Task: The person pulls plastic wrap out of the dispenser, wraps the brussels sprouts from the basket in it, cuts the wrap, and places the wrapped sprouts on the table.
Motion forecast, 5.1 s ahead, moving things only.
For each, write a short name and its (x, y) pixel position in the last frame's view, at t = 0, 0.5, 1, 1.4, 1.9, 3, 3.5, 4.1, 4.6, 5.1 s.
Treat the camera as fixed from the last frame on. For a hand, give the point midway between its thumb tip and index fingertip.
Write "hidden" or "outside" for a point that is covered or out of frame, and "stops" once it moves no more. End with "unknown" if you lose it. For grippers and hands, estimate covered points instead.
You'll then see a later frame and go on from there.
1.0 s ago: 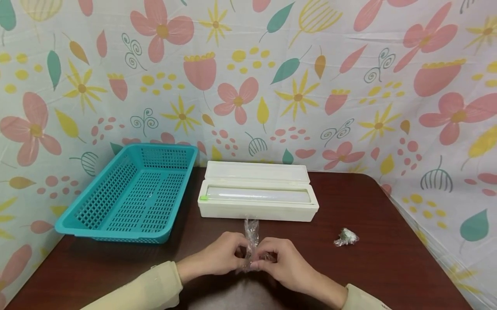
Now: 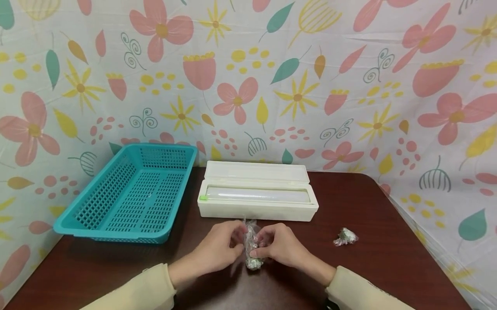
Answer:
left hand: (255, 245) (265, 264) (264, 262) (265, 263) (264, 261) stops
right hand: (262, 250) (263, 247) (261, 235) (260, 236) (264, 237) (266, 252) (265, 261) (264, 266) (263, 262) (261, 263)

